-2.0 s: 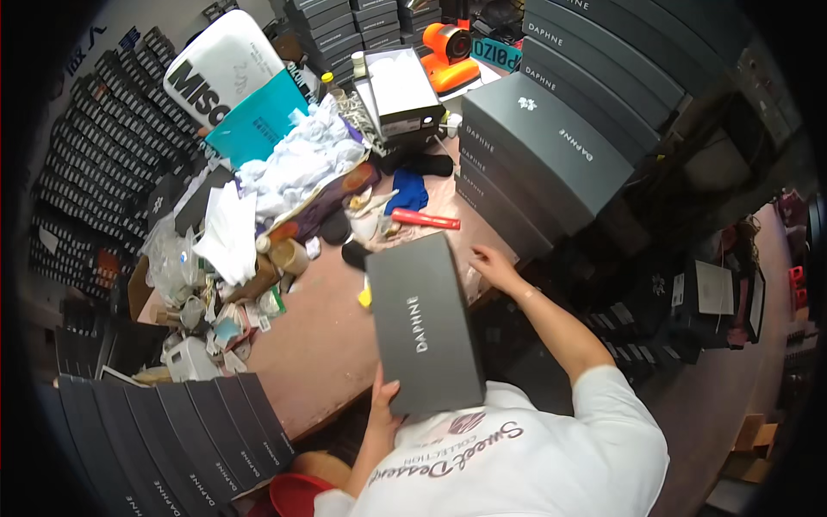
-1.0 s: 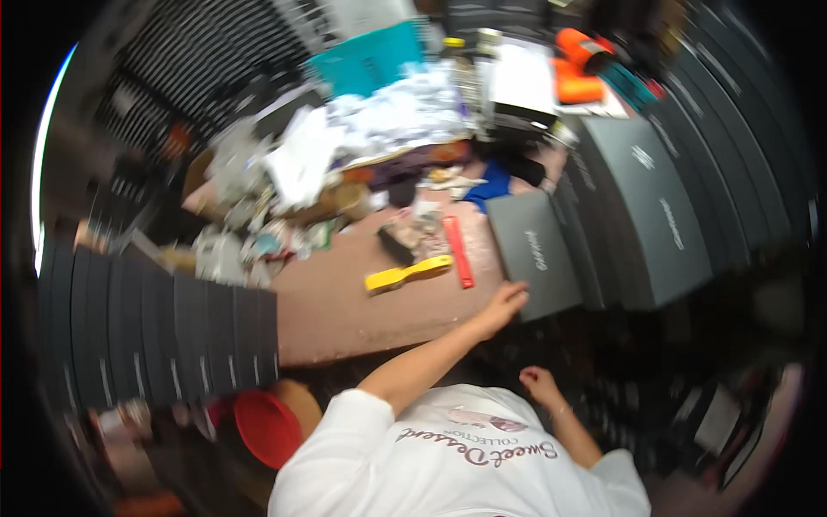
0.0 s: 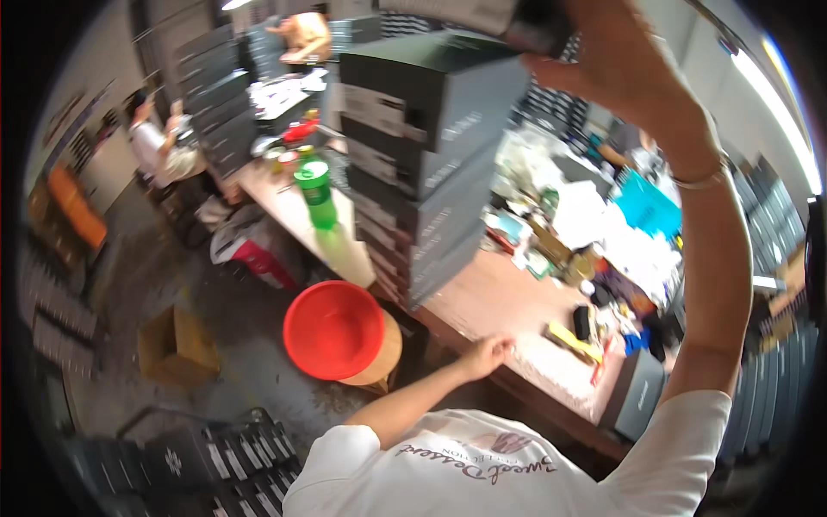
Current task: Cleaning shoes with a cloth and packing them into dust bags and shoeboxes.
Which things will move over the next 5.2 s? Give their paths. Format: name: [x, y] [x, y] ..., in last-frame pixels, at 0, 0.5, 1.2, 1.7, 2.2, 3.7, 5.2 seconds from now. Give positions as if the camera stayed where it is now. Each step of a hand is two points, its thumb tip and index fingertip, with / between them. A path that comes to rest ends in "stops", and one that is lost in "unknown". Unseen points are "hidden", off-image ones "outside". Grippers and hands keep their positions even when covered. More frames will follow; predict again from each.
grey shoebox base: [472, 16] [518, 340] [554, 304] stops
grey shoebox lid: [537, 234] [543, 304] [538, 281] [500, 282] stops
white dust bag: hidden hidden [557, 305] [555, 296] [528, 279] [508, 266] [508, 266]
black pointed high-heeled shoe: hidden hidden hidden hidden [544, 303] [531, 304] [534, 321]
white shoe toe insert: hidden hidden hidden hidden hidden [542, 292] [538, 308]
left hand: [509, 351]/[511, 341] [492, 298]/[509, 307] [511, 292]/[496, 271] [521, 314]/[520, 311] [495, 282]/[492, 278] [524, 275]/[544, 300] [526, 301]/[531, 304]
right hand: [537, 58]/outside [532, 378]/[533, 348] [524, 338]/[525, 335] [512, 331]/[513, 324] [526, 330]/[523, 322] [573, 298]/[577, 290] [539, 328]/[542, 308]

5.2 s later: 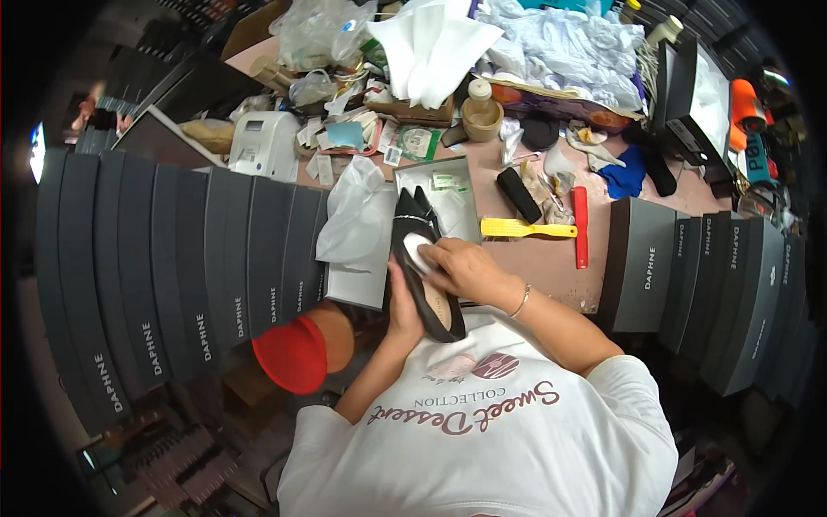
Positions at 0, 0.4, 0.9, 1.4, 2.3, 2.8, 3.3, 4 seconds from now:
black pointed high-heeled shoe: [424, 269] [403, 258] [416, 271] [410, 265] [352, 227] stops
black pointed high-heeled shoe: [426, 213] [426, 213] [426, 213] [426, 213] [419, 255] [428, 249] [416, 247] [403, 255]
crumpled white paper wad: hidden [442, 249] [442, 249] [442, 249] [442, 249] [442, 249] [442, 249] [438, 222]
white shoe toe insert: [419, 251] [403, 250] [402, 247] [395, 240] hidden hidden hidden hidden
left hand: [389, 262]/[414, 239] [362, 250]/[388, 231] [387, 260]/[419, 255] [389, 253]/[406, 243] [400, 248]/[422, 244] [397, 247]/[421, 239] [388, 249]/[406, 238] [387, 256]/[401, 244]
right hand: [432, 277]/[424, 248] [417, 287]/[414, 262] [405, 269]/[403, 263] [402, 257]/[401, 246] [423, 247]/[426, 227] [418, 237]/[423, 227] [430, 272]/[429, 265] [451, 237]/[447, 209]

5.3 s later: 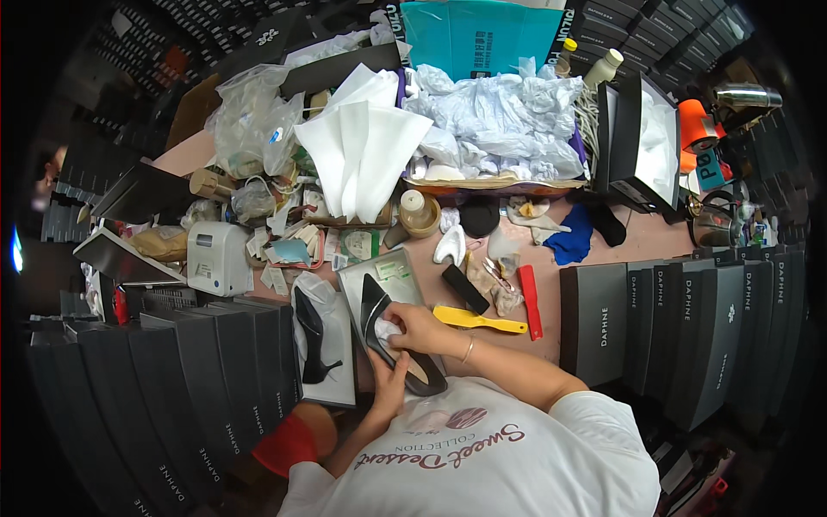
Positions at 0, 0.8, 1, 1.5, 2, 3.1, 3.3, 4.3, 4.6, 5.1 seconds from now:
black pointed high-heeled shoe: [311, 336] [311, 336] [318, 332] [322, 332] [325, 339] [325, 336] [325, 336] [326, 338] [327, 335] [326, 328]
black pointed high-heeled shoe: [394, 339] [384, 315] stops
crumpled white paper wad: [386, 330] [380, 303] [380, 303] [380, 303] [380, 303] [380, 303] [380, 303] [380, 303] [380, 303] [387, 298]
left hand: [401, 352]/[378, 332] [303, 348]/[301, 347] [321, 337]/[315, 339] [328, 339]/[310, 337] [334, 343]/[320, 338] [335, 342]/[327, 338] [335, 341]/[325, 336] [336, 340]/[327, 335] [334, 341]/[311, 331] [391, 306]/[380, 277]
right hand: [394, 339]/[389, 322] [516, 158]/[517, 157] [564, 136]/[556, 137] [533, 185]/[537, 174] [522, 157]/[528, 157] [493, 188]/[487, 181] [479, 190]/[482, 187] [509, 162]/[505, 154] [500, 174]/[498, 168] [477, 221]/[476, 217]

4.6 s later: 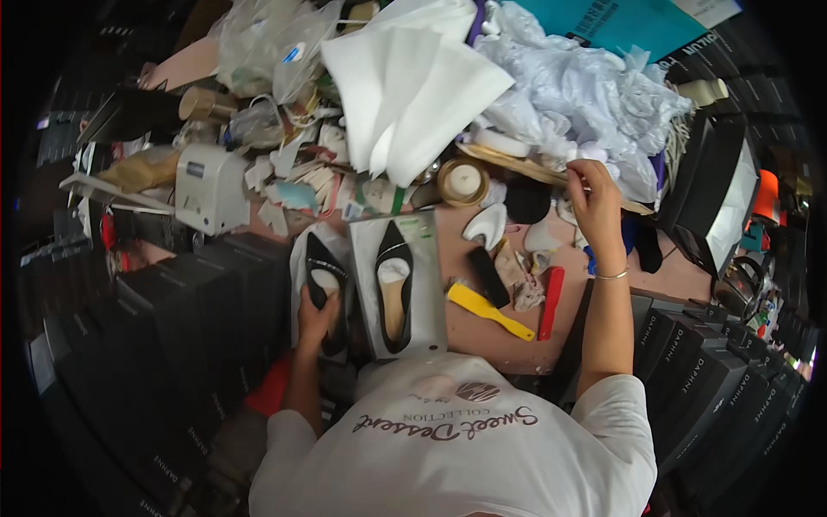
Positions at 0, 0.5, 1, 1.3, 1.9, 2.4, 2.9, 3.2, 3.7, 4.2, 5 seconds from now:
white tissue paper sheet: [494, 194] [494, 194] [506, 209] [461, 283] [428, 333] [427, 362] [431, 352] [420, 350] [423, 339] [451, 337] [430, 326]
left hand: [332, 295]/[309, 280] [403, 273]/[397, 239] [419, 272]/[412, 239] [461, 283]/[465, 274] [432, 339]/[439, 319] [431, 359]/[436, 349] [403, 343]/[418, 337] [395, 336]/[404, 328] [403, 341]/[407, 317] [356, 309]/[359, 302] [402, 301]/[400, 245]
right hand: [572, 173]/[572, 165] [525, 209]/[523, 202] [504, 211]/[511, 207] [472, 283]/[472, 271] [460, 324]/[454, 323] [434, 376]/[441, 363] [456, 354]/[455, 346] [463, 356]/[461, 337] [466, 340]/[459, 331] [560, 343]/[544, 337] [419, 294]/[425, 268]

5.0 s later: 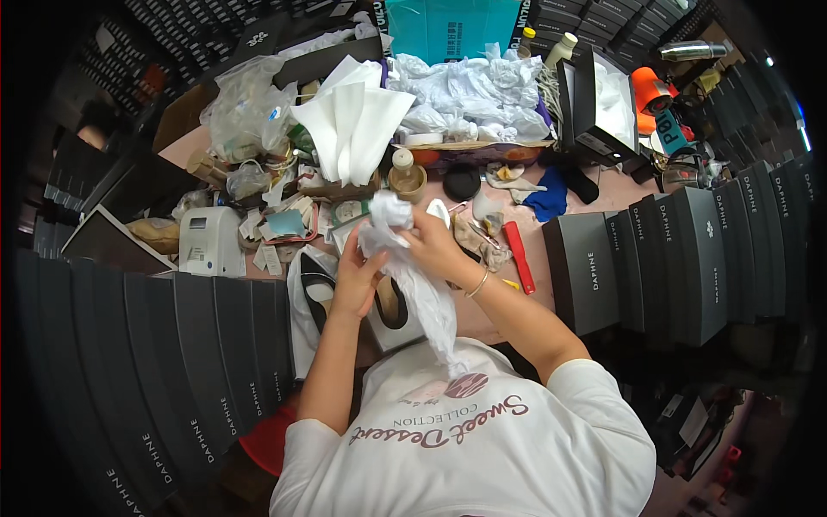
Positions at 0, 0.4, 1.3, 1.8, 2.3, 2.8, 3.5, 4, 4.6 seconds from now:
white tissue paper sheet: [411, 269] [414, 231] [440, 226] [448, 263] [444, 236] [446, 318] [413, 298] [424, 316] [416, 303]
left hand: [382, 251]/[370, 221] [389, 236]/[391, 227] [415, 252]/[423, 234] [426, 285]/[426, 262] [419, 293]/[420, 264] [412, 286]/[412, 268] [408, 291]/[412, 271] [423, 315]/[432, 289] [418, 308]/[422, 287]
right hand: [392, 235]/[390, 216] [425, 154]/[428, 146] [440, 234]/[449, 237] [448, 267]/[440, 244] [453, 251]/[447, 240] [468, 294]/[456, 233] [451, 298]/[429, 283] [444, 329]/[421, 275] [445, 322]/[429, 277]

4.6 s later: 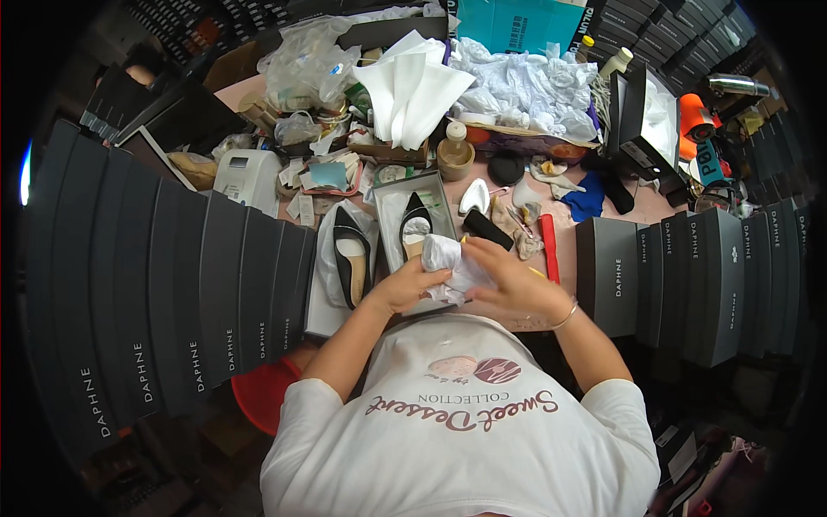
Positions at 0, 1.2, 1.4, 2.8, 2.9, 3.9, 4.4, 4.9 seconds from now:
black pointed high-heeled shoe: [351, 257] [351, 257] [351, 257] [443, 261] [440, 263] [429, 256] [419, 266] [421, 304]
yellow brush: [482, 260] [482, 260] [482, 260] [482, 260] [482, 260] [496, 258] [502, 266] [502, 266]
black sponge block: [487, 229] [487, 229] [487, 229] [487, 229] [487, 229] [488, 222] [494, 170] hidden
white tissue paper sheet: [448, 268] [415, 303] [419, 311] [440, 227] [438, 230] hidden hidden hidden
left hand: [449, 273]/[456, 255] [406, 304]/[407, 294] [357, 284]/[348, 278] [437, 282]/[418, 248] [428, 268]/[408, 236] [414, 213]/[452, 206] [410, 214]/[433, 211] [400, 253]/[422, 238]
right hand: [474, 290]/[467, 243] [418, 326]/[410, 281] [421, 327]/[416, 297] [440, 231]/[451, 203] [436, 235]/[448, 206] [497, 231]/[499, 213] [493, 188]/[493, 173] [415, 265]/[424, 257]

